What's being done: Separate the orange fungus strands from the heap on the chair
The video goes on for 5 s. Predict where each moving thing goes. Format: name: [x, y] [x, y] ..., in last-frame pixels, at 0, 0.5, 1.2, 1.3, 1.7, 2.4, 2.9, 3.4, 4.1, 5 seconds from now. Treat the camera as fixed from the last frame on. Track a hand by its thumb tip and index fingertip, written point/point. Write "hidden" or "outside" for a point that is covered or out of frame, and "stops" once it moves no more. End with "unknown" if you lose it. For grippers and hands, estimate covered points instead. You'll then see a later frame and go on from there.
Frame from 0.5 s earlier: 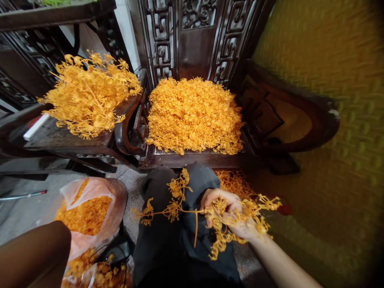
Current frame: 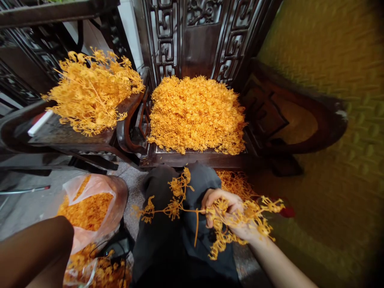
branched orange fungus sprig: [216, 213] [224, 190] [183, 127] [188, 129] [191, 129] [193, 128] [193, 124] [186, 116] [183, 131] [180, 130]
right hand: [225, 217]/[208, 207] [221, 193]/[221, 183] [200, 109]/[191, 114] [190, 109]/[191, 112] [194, 120]/[192, 121] [191, 125]/[191, 118] [198, 99]/[197, 106] [190, 105]/[189, 109] [181, 124]/[190, 97] [179, 126]/[186, 130]

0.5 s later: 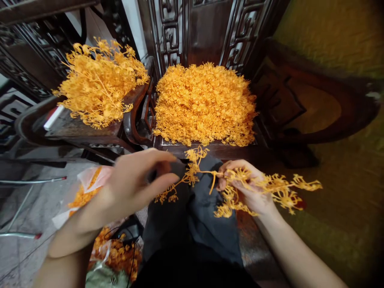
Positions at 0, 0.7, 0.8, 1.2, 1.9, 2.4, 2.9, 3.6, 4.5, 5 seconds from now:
branched orange fungus sprig: [231, 178] [189, 116] [194, 118] [197, 118] [199, 116] [200, 113] [192, 104] [189, 120] [186, 119] [194, 114]
right hand: [228, 180]/[228, 171] [207, 94]/[198, 101] [196, 96]/[197, 99] [201, 109]/[199, 110] [198, 113]/[197, 106] [206, 85]/[205, 93] [196, 92]/[195, 96] [187, 113]/[197, 84] [185, 116]/[192, 120] [202, 111]/[202, 109]

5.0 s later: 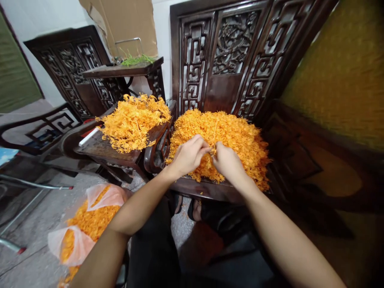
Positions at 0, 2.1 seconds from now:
branched orange fungus sprig: [207, 157] [190, 152]
left hand: [209, 146]/[206, 150] [176, 123]/[179, 138]

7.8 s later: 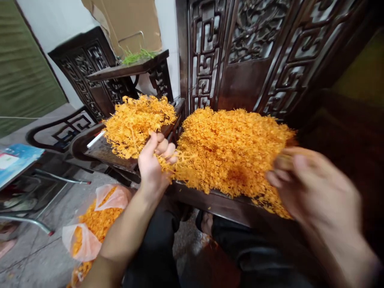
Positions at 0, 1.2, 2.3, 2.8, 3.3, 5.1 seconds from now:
branched orange fungus sprig: [167, 162] [194, 146] [190, 145] [192, 146] [195, 144] [191, 143]
left hand: [149, 127]/[151, 142] [191, 119]/[189, 124] [172, 105]/[178, 117] [178, 109]/[180, 117] [182, 104]/[185, 116] [180, 105]/[184, 116]

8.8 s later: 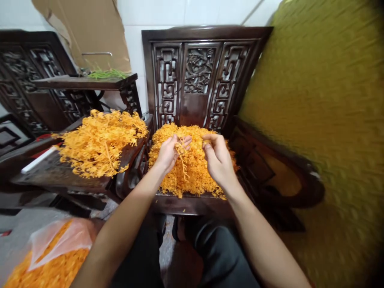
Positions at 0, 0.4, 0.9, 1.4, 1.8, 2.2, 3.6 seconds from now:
branched orange fungus sprig: [182, 156] [182, 154] [181, 156] [172, 160] [179, 163] [166, 154] [282, 254]
left hand: [177, 134]/[183, 136] [179, 133]/[183, 137] [176, 132]/[179, 136] [170, 133]/[173, 139] [179, 140]/[179, 149] [165, 136]/[169, 142] [193, 262]/[201, 228]
right hand: [204, 143]/[201, 141] [187, 152]/[190, 158] [193, 151]/[191, 152] [185, 165]/[190, 170] [194, 146]/[193, 138] [260, 140]/[241, 141] [266, 265]/[278, 246]

